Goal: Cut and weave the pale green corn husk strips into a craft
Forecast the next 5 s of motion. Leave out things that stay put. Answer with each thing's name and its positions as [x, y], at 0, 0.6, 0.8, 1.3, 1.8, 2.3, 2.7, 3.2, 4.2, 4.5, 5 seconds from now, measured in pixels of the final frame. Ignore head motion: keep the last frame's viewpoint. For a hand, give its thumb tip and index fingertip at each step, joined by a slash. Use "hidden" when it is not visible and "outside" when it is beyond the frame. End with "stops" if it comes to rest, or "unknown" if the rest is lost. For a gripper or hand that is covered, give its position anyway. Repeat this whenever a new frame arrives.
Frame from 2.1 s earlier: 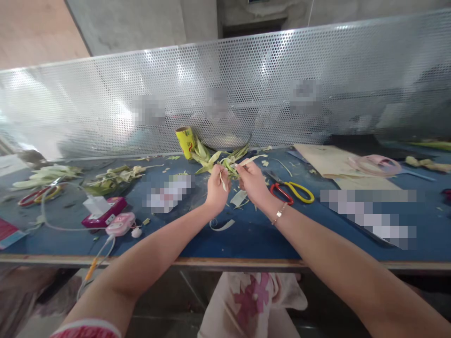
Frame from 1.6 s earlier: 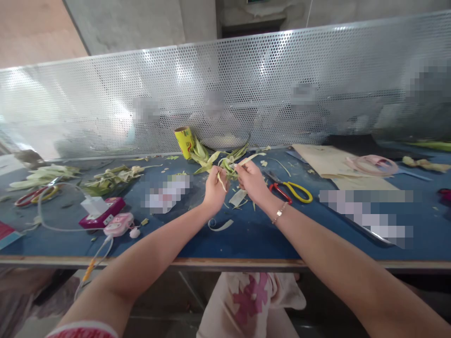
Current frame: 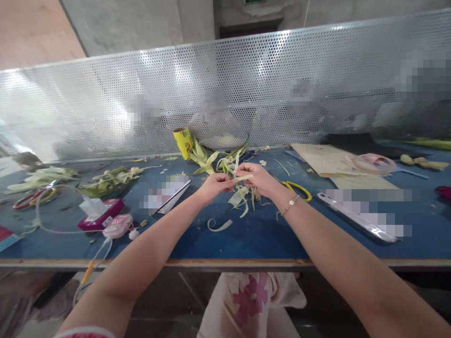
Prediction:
woven pale green corn husk strips: [238, 179] [240, 178] [235, 174] [226, 175] [229, 172] [230, 173] [231, 173] stops
left hand: [240, 182]/[230, 188] [240, 181]/[237, 182] [232, 175]/[227, 177] [222, 172]/[219, 172] [230, 174]/[225, 176] [231, 174]/[228, 176] [231, 177]/[228, 179] [236, 180]/[234, 183] [232, 174]/[227, 177] [233, 175]/[228, 177] [238, 181]/[234, 178]
right hand: [231, 172]/[238, 175] [235, 169]/[239, 172] [241, 168]/[240, 162] [228, 184]/[218, 176] [232, 170]/[230, 173] [230, 169]/[229, 170] [229, 169]/[236, 174] [231, 168]/[236, 174] [235, 163]/[239, 169] [237, 161]/[239, 164] [235, 163]/[233, 164]

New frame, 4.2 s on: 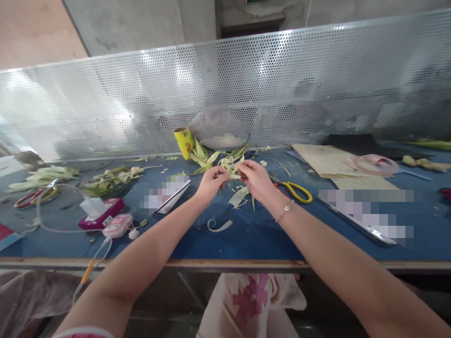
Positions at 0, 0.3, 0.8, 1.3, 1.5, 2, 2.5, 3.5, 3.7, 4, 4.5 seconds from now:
left hand: [232, 174]/[227, 177] [233, 175]/[229, 177] [239, 181]/[234, 178] [236, 173]/[235, 179] [231, 166]/[232, 177] [234, 170]/[233, 183] [233, 167]/[232, 179] [226, 170]/[223, 170] stops
right hand: [235, 163]/[240, 169] [237, 161]/[239, 165] [236, 164]/[234, 164] [228, 175]/[227, 169] [227, 176]/[227, 169] [229, 166]/[229, 177] [234, 163]/[234, 171] [230, 167]/[230, 175] [231, 167]/[230, 175] [232, 168]/[232, 176] [233, 165]/[239, 177]

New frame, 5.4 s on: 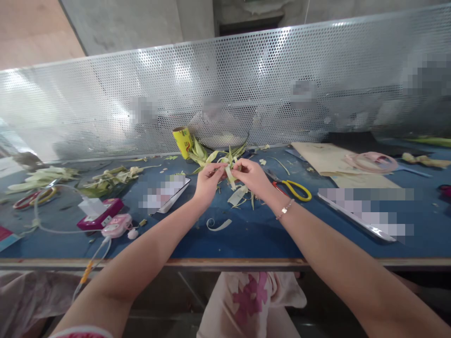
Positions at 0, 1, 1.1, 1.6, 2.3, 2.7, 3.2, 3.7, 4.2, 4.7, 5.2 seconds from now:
left hand: [224, 168]/[227, 166] [227, 168]/[219, 165] [228, 168]/[220, 165] [231, 173]/[224, 161] [232, 177]/[234, 169] [231, 170]/[230, 169] [226, 168]/[223, 173] [220, 170]/[216, 173] [214, 163]/[211, 169] [213, 161]/[211, 166] [202, 159]/[200, 162]
right hand: [231, 172]/[235, 174] [233, 165]/[234, 156] [237, 159]/[235, 158] [235, 160]/[237, 157] [232, 163]/[233, 168] [228, 170]/[227, 169] [231, 167]/[235, 172] [228, 171]/[228, 176] [236, 163]/[237, 166] [248, 154]/[248, 157] [247, 152]/[247, 155]

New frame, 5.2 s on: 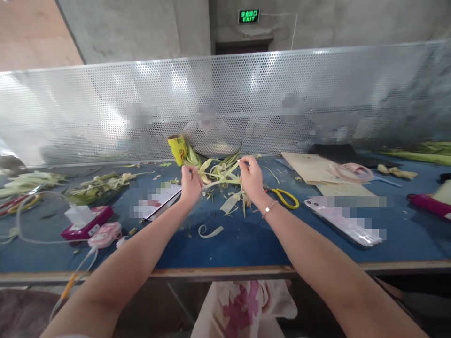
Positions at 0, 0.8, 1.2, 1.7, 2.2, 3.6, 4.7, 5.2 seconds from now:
woven pale green corn husk strips: [227, 178] [235, 181] [232, 180] [220, 178] [218, 177] [221, 182] [222, 196] [221, 193]
left hand: [196, 168]/[195, 171] [208, 172]/[213, 183] [224, 178]/[224, 185] [221, 179]/[218, 185] [215, 179]/[216, 184] [218, 184]/[216, 190] [201, 186]/[195, 183] [216, 188]/[214, 181]
right hand: [240, 162]/[240, 166] [252, 159]/[251, 161] [243, 161]/[243, 165] [222, 177]/[226, 184] [219, 182]/[224, 188] [220, 182]/[227, 190] [217, 191]/[226, 196] [218, 197]/[223, 203]

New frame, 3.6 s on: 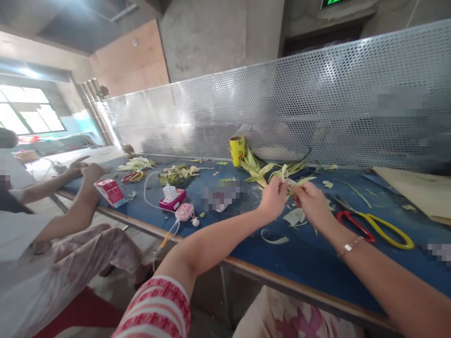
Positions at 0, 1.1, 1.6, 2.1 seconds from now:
woven pale green corn husk strips: [290, 183] [289, 198] [287, 195] [294, 195]
left hand: [287, 185]/[284, 191] [264, 183]/[256, 179] [284, 188]/[280, 181] [295, 194]/[295, 184]
right hand: [289, 183]/[295, 193] [285, 192]/[293, 200] [283, 198]/[287, 206] [282, 202]/[283, 204]

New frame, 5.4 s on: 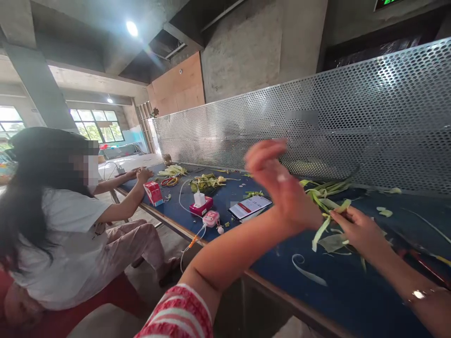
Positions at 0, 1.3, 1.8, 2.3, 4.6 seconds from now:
woven pale green corn husk strips: [331, 213] [324, 202] [322, 199] [317, 199] [319, 196]
left hand: [296, 168]/[300, 155] [325, 199]/[320, 208] [321, 197]/[318, 201] [313, 192]/[308, 198] [314, 194]/[315, 200]
right hand: [330, 213]/[333, 218] [326, 205]/[330, 213] [326, 207]/[332, 213] [320, 203]/[326, 212] [317, 200]/[325, 206]

